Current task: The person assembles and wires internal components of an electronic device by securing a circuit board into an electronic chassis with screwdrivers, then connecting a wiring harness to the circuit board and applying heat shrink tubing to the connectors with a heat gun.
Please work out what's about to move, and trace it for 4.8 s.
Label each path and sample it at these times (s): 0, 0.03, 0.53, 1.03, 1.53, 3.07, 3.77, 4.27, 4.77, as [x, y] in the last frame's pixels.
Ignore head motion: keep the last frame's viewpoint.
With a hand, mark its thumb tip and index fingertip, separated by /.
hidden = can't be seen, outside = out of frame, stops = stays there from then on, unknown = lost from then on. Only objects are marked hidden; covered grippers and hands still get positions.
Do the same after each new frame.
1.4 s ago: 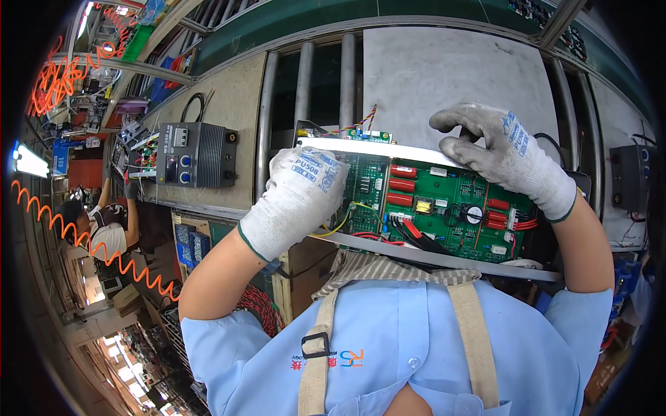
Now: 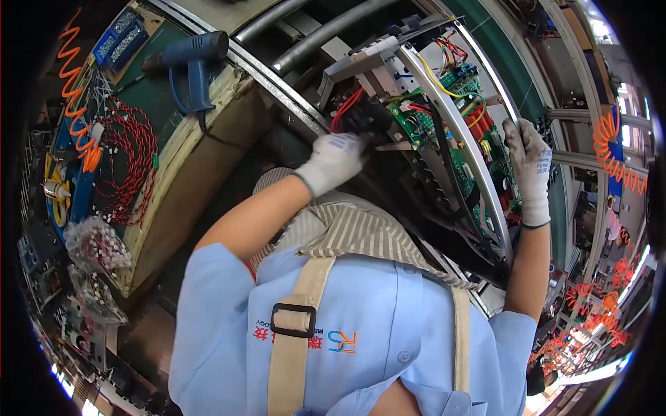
open welder chassis with green circuit boards: [442, 151] [444, 153] [445, 146] [448, 147] [447, 149] [437, 150] [458, 134] [467, 128] [463, 125]
red and blue lead with white connector: hidden hidden [350, 101] [327, 156] [334, 153] hidden hidden hidden hidden
left hand: [365, 154]/[361, 136] [355, 156]/[351, 141] [320, 129]/[323, 125] [335, 183]/[338, 185] [318, 183]/[324, 167] [366, 173]/[375, 156] [382, 138]/[381, 126] [398, 128]/[384, 108] [380, 132]/[372, 113]
right hand: [511, 128]/[513, 126] [511, 128]/[514, 125] [513, 127]/[515, 126] [517, 135]/[516, 137] [513, 136]/[513, 135] [456, 88]/[448, 89] [476, 59]/[472, 60] [482, 72]/[479, 73] [486, 67]/[483, 68]

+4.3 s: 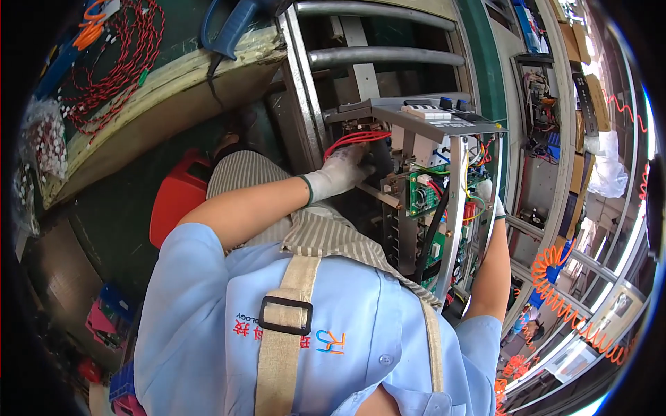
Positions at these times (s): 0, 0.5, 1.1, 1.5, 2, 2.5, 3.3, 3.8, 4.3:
open welder chassis with green circuit boards: [427, 198] [424, 192] [417, 202] [437, 207] stops
red and blue lead with white connector: hidden hidden [471, 151] [490, 163] [492, 159] [484, 153] [481, 162] stops
left hand: [372, 171]/[367, 145] [355, 166]/[355, 145] [343, 161]/[338, 154] [475, 161]/[477, 141] [453, 151]/[446, 137] [450, 152]/[436, 144] [452, 146]/[449, 141] [458, 148]/[456, 147] [475, 151]/[471, 155]
right hand: [468, 160]/[464, 159] [472, 157]/[468, 156] [507, 161]/[501, 159] [493, 157]/[484, 160] [491, 155]/[485, 153] [467, 160]/[480, 145] [451, 172]/[443, 161] [450, 175]/[448, 163] [451, 177]/[447, 166]

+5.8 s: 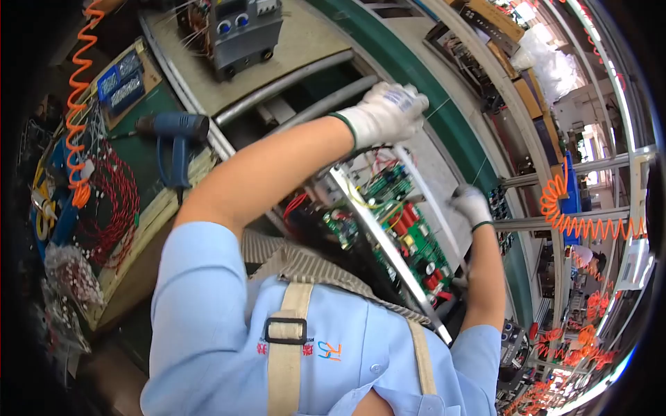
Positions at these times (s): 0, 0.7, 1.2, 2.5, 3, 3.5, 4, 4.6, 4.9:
open welder chassis with green circuit boards: [385, 229] [375, 225] [379, 231] [400, 191] [406, 200] [438, 194] [435, 202] [437, 200] [436, 196]
yellow, green and red twisted harness: hidden hidden hidden hidden hidden [55, 322] [91, 296] [65, 294] hidden
left hand: [413, 119]/[410, 108] [317, 151]/[321, 142] [306, 232]/[307, 233] [181, 364]/[179, 367] [78, 315]/[79, 321] [57, 312]/[59, 314] [98, 288]/[99, 287] [64, 295]/[68, 297] unknown
right hand: [447, 199]/[455, 197] [433, 196]/[440, 202] [431, 193]/[437, 192] [461, 182]/[455, 167] [474, 198]/[488, 187] [483, 194]/[502, 186] [493, 195]/[500, 198] [494, 189]/[502, 192] [495, 189]/[501, 193]

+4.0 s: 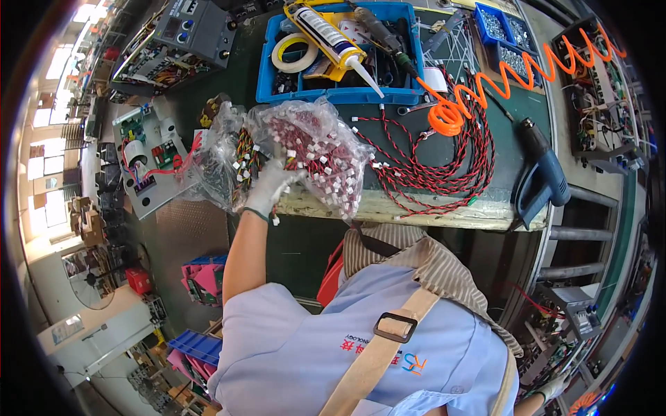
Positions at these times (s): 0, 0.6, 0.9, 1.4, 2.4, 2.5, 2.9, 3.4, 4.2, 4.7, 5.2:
open welder chassis with green circuit boards: [552, 338] [551, 335] [553, 332] [543, 337] [534, 339] [536, 333] [539, 337] stops
yellow, green and red twisted harness: [283, 166] [242, 137] [196, 132] [244, 124] [381, 133] [376, 115] [480, 84] [496, 345] [545, 357] [602, 288] [589, 299]
short red-black twisted wire: hidden hidden [185, 134] hidden hidden hidden [454, 145] [498, 353] [570, 320] [609, 292] [594, 308]
long red-black twisted wire: hidden hidden hidden hidden [410, 148] [398, 134] [477, 165] [528, 373] [543, 372] [526, 373] [525, 373]
left hand: [306, 170]/[301, 165] [240, 137]/[244, 142] [175, 121]/[186, 105] [251, 127]/[252, 123] [380, 140]/[380, 128] [379, 124]/[378, 110] [497, 104]/[486, 96] [489, 347]/[500, 347] [541, 368]/[538, 360] [601, 300]/[589, 299] [591, 309]/[578, 314]
right hand: [570, 369]/[568, 372] [572, 365]/[571, 369] [571, 365]/[569, 369] [568, 367]/[566, 372] [559, 366]/[558, 371] [558, 366]/[561, 366] [554, 372]/[561, 368] [553, 380]/[554, 370] [534, 372]/[544, 372] [553, 353]/[552, 355] [546, 344]/[546, 348]

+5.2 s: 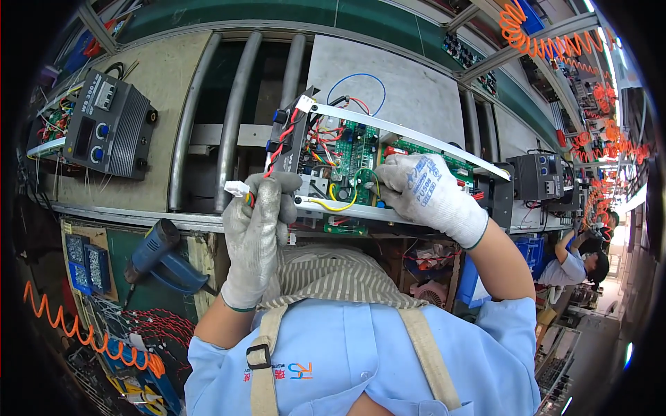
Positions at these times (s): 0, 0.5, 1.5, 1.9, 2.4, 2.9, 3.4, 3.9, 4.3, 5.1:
yellow, green and red twisted harness: [248, 198] [242, 197] [340, 252] [370, 254] [370, 242] [425, 216] [411, 268] [374, 222] [471, 266] [403, 154]
short red-black twisted wire: [281, 144] [275, 146] [397, 229] [419, 225] [417, 206] [462, 187] [439, 210] [417, 231] [438, 256] [389, 287]
long red-black twisted wire: [406, 259] [404, 263] [440, 275] [453, 271] [449, 195] [443, 155] [443, 155] [443, 155] [443, 155] hidden
left hand: [269, 178]/[294, 185] [266, 182]/[286, 182] [367, 244]/[376, 229] [385, 238]/[394, 230] [385, 230]/[393, 220] [416, 217]/[446, 192] [418, 259]/[433, 237] [404, 235]/[402, 225] [424, 271]/[423, 259] [382, 275]/[376, 280]
right hand: [379, 189]/[389, 184] [402, 198]/[401, 182] [446, 202]/[446, 172] [459, 230]/[455, 216] [466, 202]/[470, 174] [477, 221]/[469, 196] [435, 257]/[424, 260] [429, 234]/[434, 208] [543, 243]/[532, 244] [412, 169]/[411, 159]

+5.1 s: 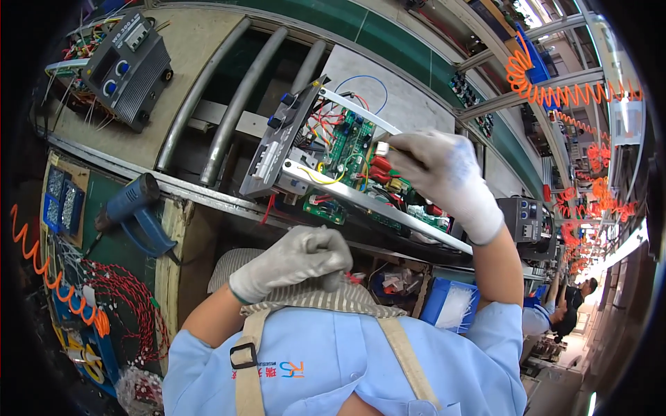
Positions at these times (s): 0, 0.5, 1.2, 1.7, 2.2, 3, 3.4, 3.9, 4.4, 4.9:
yellow, green and red twisted harness: [387, 152] [374, 172] [367, 164] [397, 175] [383, 162] [384, 170] [393, 174] [397, 175] [400, 167] [400, 167]
short red-black twisted wire: [352, 278] [261, 217] [272, 214] [253, 208] [255, 221] [251, 213] [256, 212] [263, 210] [329, 242] [353, 252]
left hand: [348, 260]/[340, 270] [244, 205]/[247, 213] [252, 184]/[249, 197] [235, 190]/[233, 196] [232, 208]/[235, 214] [231, 200]/[233, 209] [234, 202]/[229, 212] [253, 209]/[249, 210] [329, 250]/[330, 232] [305, 260]/[299, 271]
right hand: [392, 167]/[393, 158] [382, 166]/[389, 164] [375, 162]/[373, 158] [426, 197]/[431, 182] [407, 186]/[407, 175] [406, 198]/[408, 182] [417, 196]/[417, 188] [413, 201]/[417, 188] [347, 271]/[341, 232] [309, 272]/[303, 252]

